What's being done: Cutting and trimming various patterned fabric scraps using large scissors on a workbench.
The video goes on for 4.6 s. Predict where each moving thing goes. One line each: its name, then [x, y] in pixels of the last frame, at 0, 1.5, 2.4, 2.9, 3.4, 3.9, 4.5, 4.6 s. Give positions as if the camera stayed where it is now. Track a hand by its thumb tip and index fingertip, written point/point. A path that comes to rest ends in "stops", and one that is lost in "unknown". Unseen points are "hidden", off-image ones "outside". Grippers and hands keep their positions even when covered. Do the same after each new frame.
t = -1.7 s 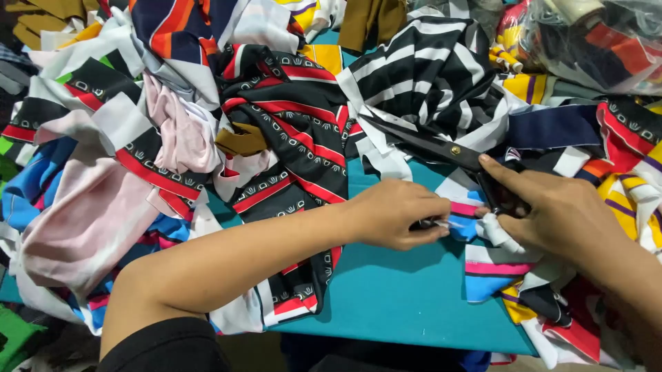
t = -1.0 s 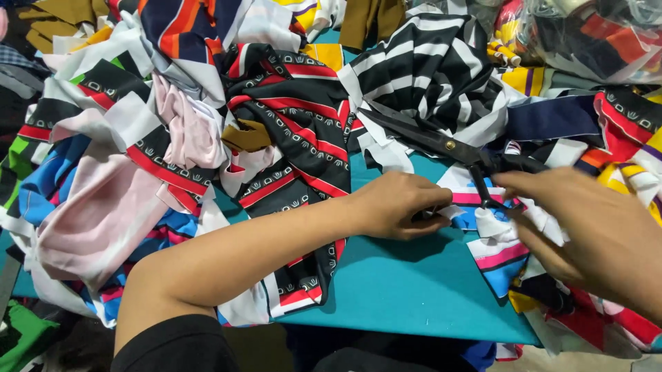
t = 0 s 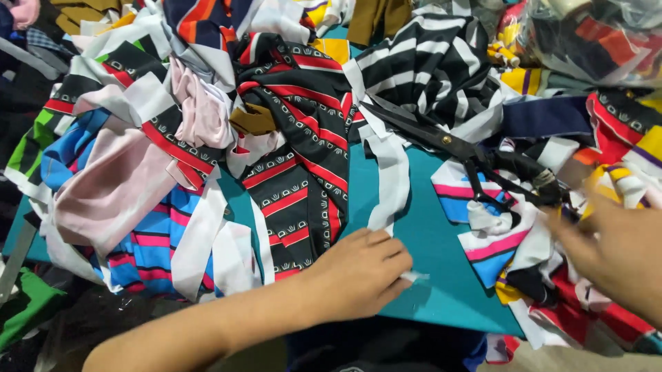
black fabric strip with white edges: [389, 207] [450, 168] [451, 193] [446, 177] [456, 180] [460, 189] [446, 187] [441, 176]
left hand: [408, 283]/[399, 271] [387, 125]/[374, 124] [421, 202]/[450, 164] [423, 168]/[429, 164] [392, 149]/[409, 136] [435, 181]/[456, 140] [423, 166]/[415, 155] [411, 143]/[403, 135]
right hand: [540, 220]/[580, 184] [498, 202]/[507, 168] [479, 175]/[473, 150] [462, 193]/[458, 180] [502, 194]/[482, 196] [494, 182]/[477, 188] [473, 213]/[464, 208] [478, 217]/[466, 213]

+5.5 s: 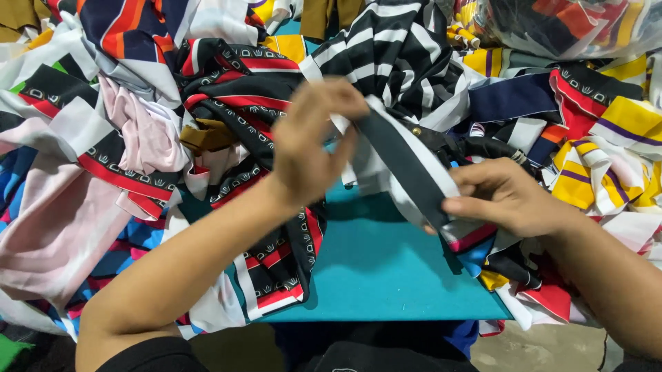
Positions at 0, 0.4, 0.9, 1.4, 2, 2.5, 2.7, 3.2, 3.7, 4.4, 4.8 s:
black fabric strip with white edges: [401, 160] [439, 176] [408, 161] [473, 140] [374, 184] [417, 200] [418, 199] [395, 189] [404, 180] [405, 191] [405, 190]
left hand: [355, 116]/[357, 109] [391, 176]/[394, 168] [389, 135]/[400, 127] [439, 122]/[494, 87] [288, 190]/[313, 143] [432, 190]/[435, 176] [423, 187]/[420, 188] [376, 174]/[380, 178] [413, 187]/[418, 145] [405, 194]/[409, 188] [402, 190]/[408, 188]
right hand: [447, 210]/[419, 198] [460, 201]/[430, 167] [424, 207]/[416, 158] [456, 200]/[444, 185] [430, 190]/[423, 182] [437, 196]/[428, 185] [438, 196]/[431, 173] [432, 182]/[423, 164] [422, 195]/[420, 164] [474, 237]/[442, 193] [479, 234]/[451, 202]

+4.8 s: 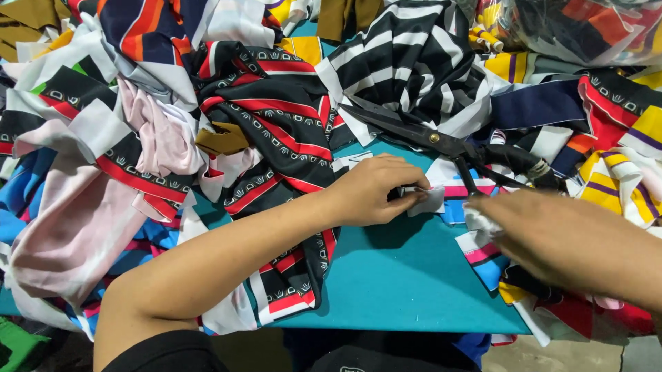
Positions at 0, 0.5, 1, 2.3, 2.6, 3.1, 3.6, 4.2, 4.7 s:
black fabric strip with white edges: [421, 198] [423, 199] [419, 174] [433, 180] [434, 173] [429, 150] [439, 131] [457, 122] [451, 120]
left hand: [418, 199]/[424, 196] [420, 200]/[427, 193] [414, 165]/[423, 162] [420, 184]/[421, 175] [413, 171]/[415, 166] [398, 166]/[402, 159] [360, 139]/[373, 123] [341, 115]/[354, 97] [331, 125]/[326, 134]
right hand: [497, 246]/[468, 212] [481, 194]/[476, 188] [465, 180]/[470, 141] [474, 180]/[459, 173] [489, 166]/[467, 139] [520, 135]/[506, 105] [550, 113]/[547, 119] [575, 95]/[566, 100] [573, 99]/[569, 108]

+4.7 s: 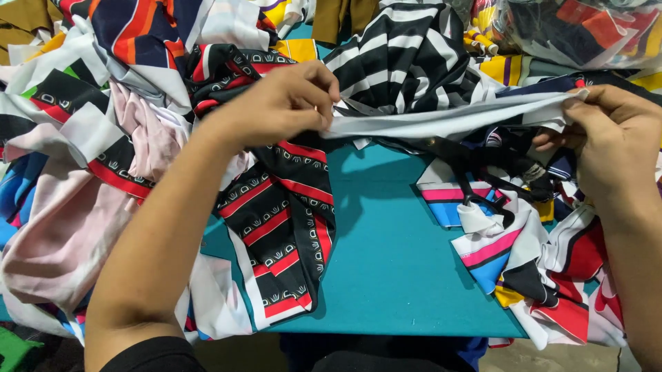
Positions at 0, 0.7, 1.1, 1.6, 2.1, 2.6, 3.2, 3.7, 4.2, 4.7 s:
black fabric strip with white edges: [447, 121] [425, 162] [461, 163] [480, 154] [508, 137] [412, 183] [408, 191] [409, 192] [415, 184] [412, 185]
left hand: [326, 126]/[322, 135] [309, 186]/[327, 171] [385, 186]/[391, 178] [357, 216]/[343, 205] [418, 189]/[443, 184] [380, 212]/[382, 201] [377, 203]/[388, 189] [383, 225]/[379, 211] [384, 229]/[378, 214] [385, 210]/[378, 204]
right hand: [568, 99]/[564, 108] [531, 131]/[526, 133] [549, 122]/[549, 132] [602, 99]/[596, 105] [596, 92]/[589, 93] [449, 167]/[439, 170] [458, 157]/[453, 146] [428, 194]/[440, 164] [456, 159]/[456, 161] [448, 161]/[445, 161]

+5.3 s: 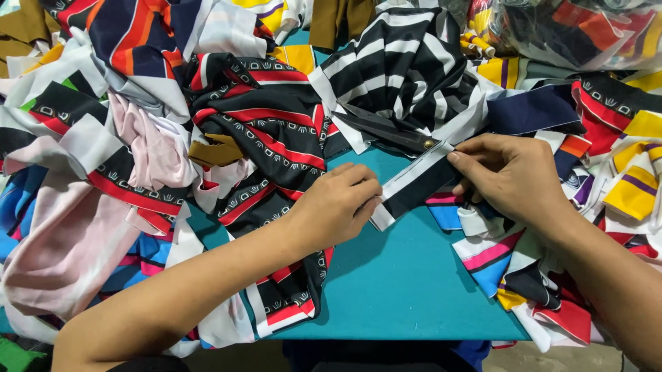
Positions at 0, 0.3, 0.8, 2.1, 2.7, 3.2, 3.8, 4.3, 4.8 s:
black fabric strip with white edges: [412, 186] [412, 183] [421, 176] [445, 179] [435, 175] [414, 158] [400, 179] [400, 180] [409, 183]
left hand: [379, 199]/[378, 196] [374, 192]/[375, 190] [427, 173]/[420, 144] [425, 211]/[434, 202] [406, 207]/[405, 205] [360, 164]/[363, 160] [353, 150]/[345, 147] [354, 171]/[344, 179] [386, 188]/[383, 176]
right hand: [452, 160]/[448, 157] [450, 162]/[450, 159] [450, 164]/[448, 160] [479, 135]/[480, 134] [476, 141]/[475, 137] [462, 165]/[457, 151] [453, 186]/[459, 175] [443, 188]/[454, 183] [435, 189]/[448, 187]

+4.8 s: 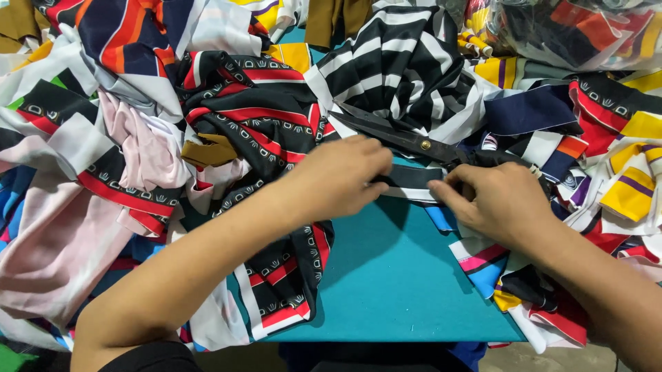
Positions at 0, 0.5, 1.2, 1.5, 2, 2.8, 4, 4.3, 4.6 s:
black fabric strip with white edges: [407, 183] [408, 186] [426, 189] [426, 190] [423, 192] [395, 202] [403, 204] stops
left hand: [383, 188]/[381, 176] [384, 185]/[394, 170] [394, 220]/[392, 198] [381, 208]/[389, 211] [375, 210]/[389, 209] [363, 151]/[382, 177] [379, 215]/[382, 219] [384, 221]/[379, 221] [384, 222]/[380, 222]
right hand: [432, 189]/[446, 187] [439, 186]/[444, 188] [462, 165]/[462, 154] [462, 164]/[462, 154] [460, 169]/[461, 162] [410, 215]/[397, 200] [420, 195]/[423, 187] [417, 197]/[420, 188] [410, 206]/[417, 188]

